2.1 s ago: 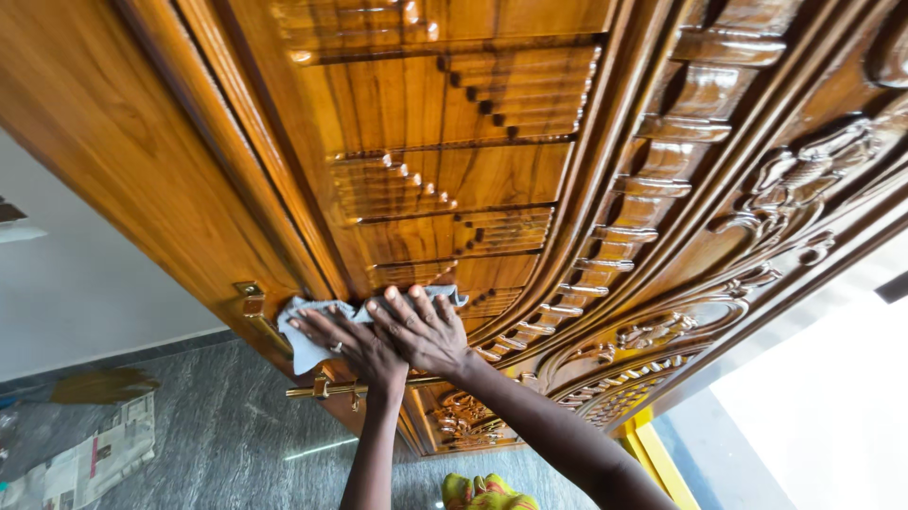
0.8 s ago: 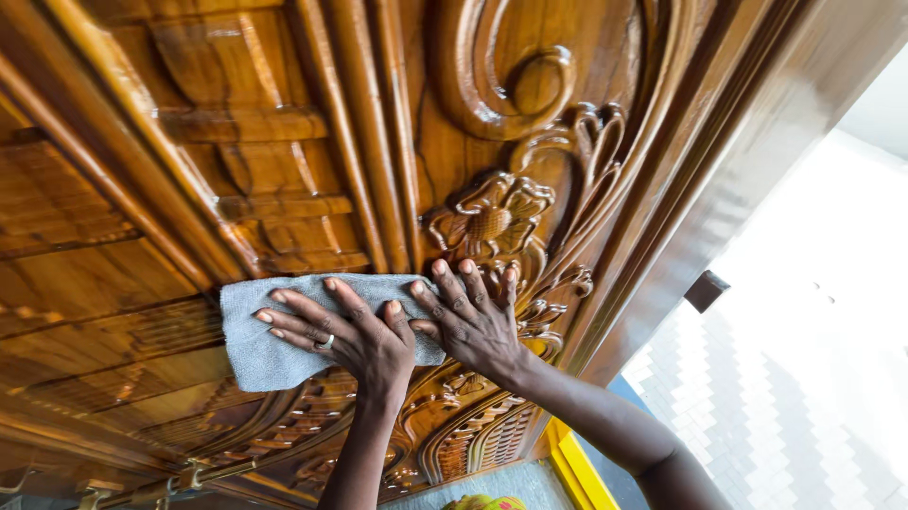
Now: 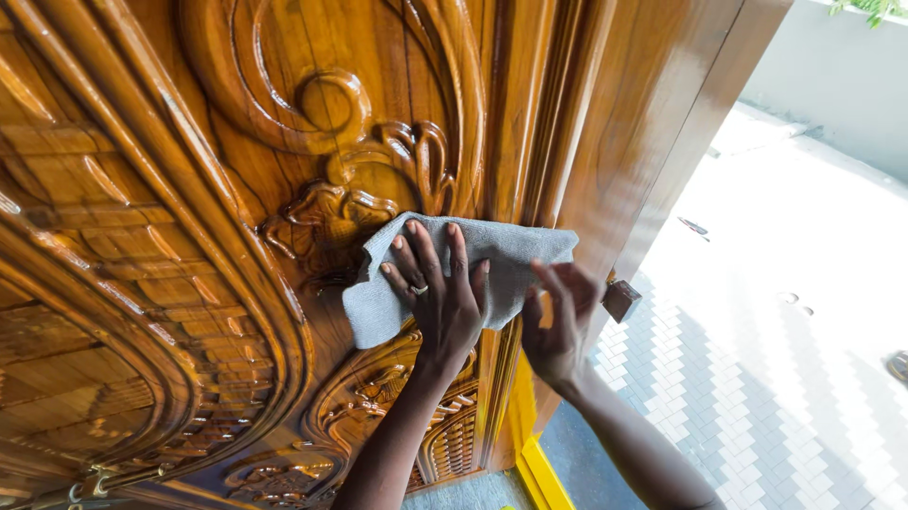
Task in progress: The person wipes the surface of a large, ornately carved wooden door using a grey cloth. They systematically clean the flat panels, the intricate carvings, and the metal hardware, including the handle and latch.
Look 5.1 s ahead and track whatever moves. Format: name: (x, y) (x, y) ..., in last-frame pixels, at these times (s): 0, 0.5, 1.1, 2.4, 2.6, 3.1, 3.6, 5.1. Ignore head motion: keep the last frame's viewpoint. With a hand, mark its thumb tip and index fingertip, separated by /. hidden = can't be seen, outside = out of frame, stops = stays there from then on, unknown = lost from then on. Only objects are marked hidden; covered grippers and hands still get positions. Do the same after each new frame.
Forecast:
grey cloth: (457, 272) (433, 226) (397, 142) (466, 340) (460, 341) (399, 324) (266, 344) (69, 313)
left hand: (483, 262)/(449, 226) (444, 232)/(394, 189) (426, 149)/(349, 87) (472, 350)/(441, 331) (465, 349)/(425, 333) (407, 334)/(359, 308) (228, 354)/(189, 331) (101, 356)/(54, 316)
right hand: (533, 287)/(532, 262) (463, 235)/(474, 191) (434, 145)/(431, 91) (481, 343)/(504, 321) (476, 340)/(504, 321) (406, 334)/(437, 314) (254, 367)/(286, 342) (123, 336)/(125, 285)

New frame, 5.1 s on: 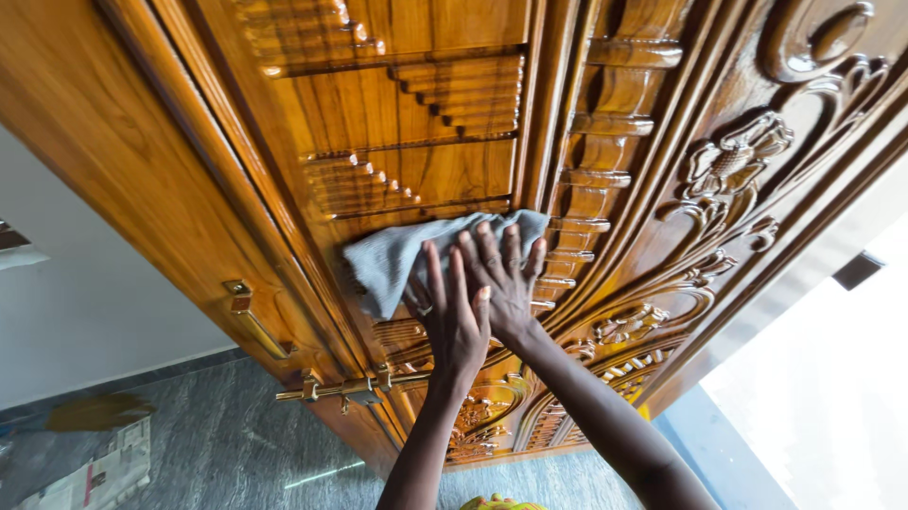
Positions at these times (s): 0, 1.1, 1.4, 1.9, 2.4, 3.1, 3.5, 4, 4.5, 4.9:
grey cloth: (440, 255) (231, 206) (227, 241) (282, 269) (381, 226) (590, 198) (725, 186) (802, 159) (819, 156) (835, 148)
left hand: (485, 287)/(451, 253) (218, 201)/(148, 157) (216, 228)/(136, 208) (278, 264)/(207, 241) (392, 208)/(305, 185) (633, 181)/(576, 139) (740, 163)/(698, 125) (824, 156)/(811, 108) (815, 162)/(808, 114) (825, 157)/(812, 109)
right hand: (457, 279)/(467, 235) (279, 244)/(236, 198) (270, 267)/(222, 229) (325, 295)/(290, 263) (416, 250)/(402, 205) (655, 232)/(651, 199) (801, 185)/(811, 149) (887, 132)/outside outside (898, 143)/outside

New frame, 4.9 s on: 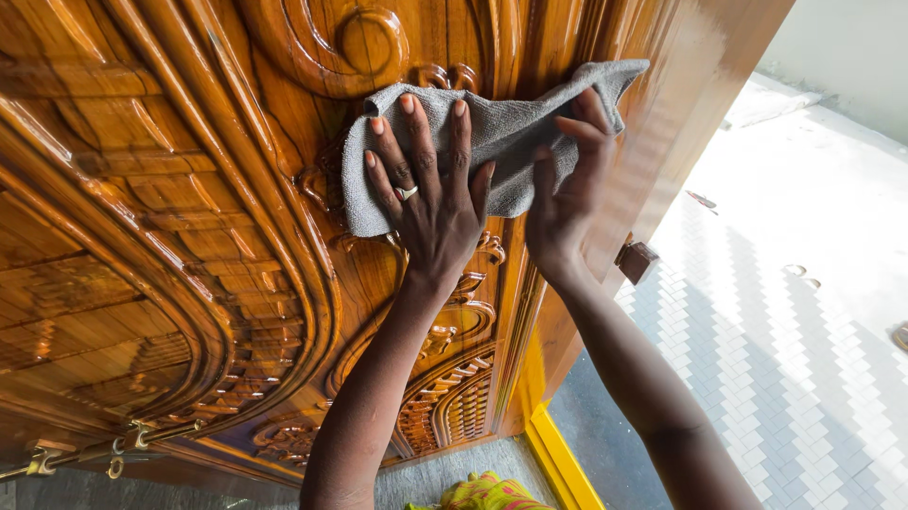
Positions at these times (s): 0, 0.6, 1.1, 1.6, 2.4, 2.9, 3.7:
grey cloth: (490, 146) (461, 98) (428, 286) (346, 206) outside (144, 381) (402, 225)
left hand: (489, 156)/(455, 101) (461, 118)/(403, 51) (432, 294)/(394, 271) (322, 231)/(282, 184) outside (149, 398)/(89, 380) (427, 254)/(411, 204)
right hand: (549, 141)/(576, 105) (483, 103)/(525, 37) (441, 293)/(464, 259) (365, 221)/(396, 177) outside (186, 394)/(168, 373) (449, 242)/(462, 222)

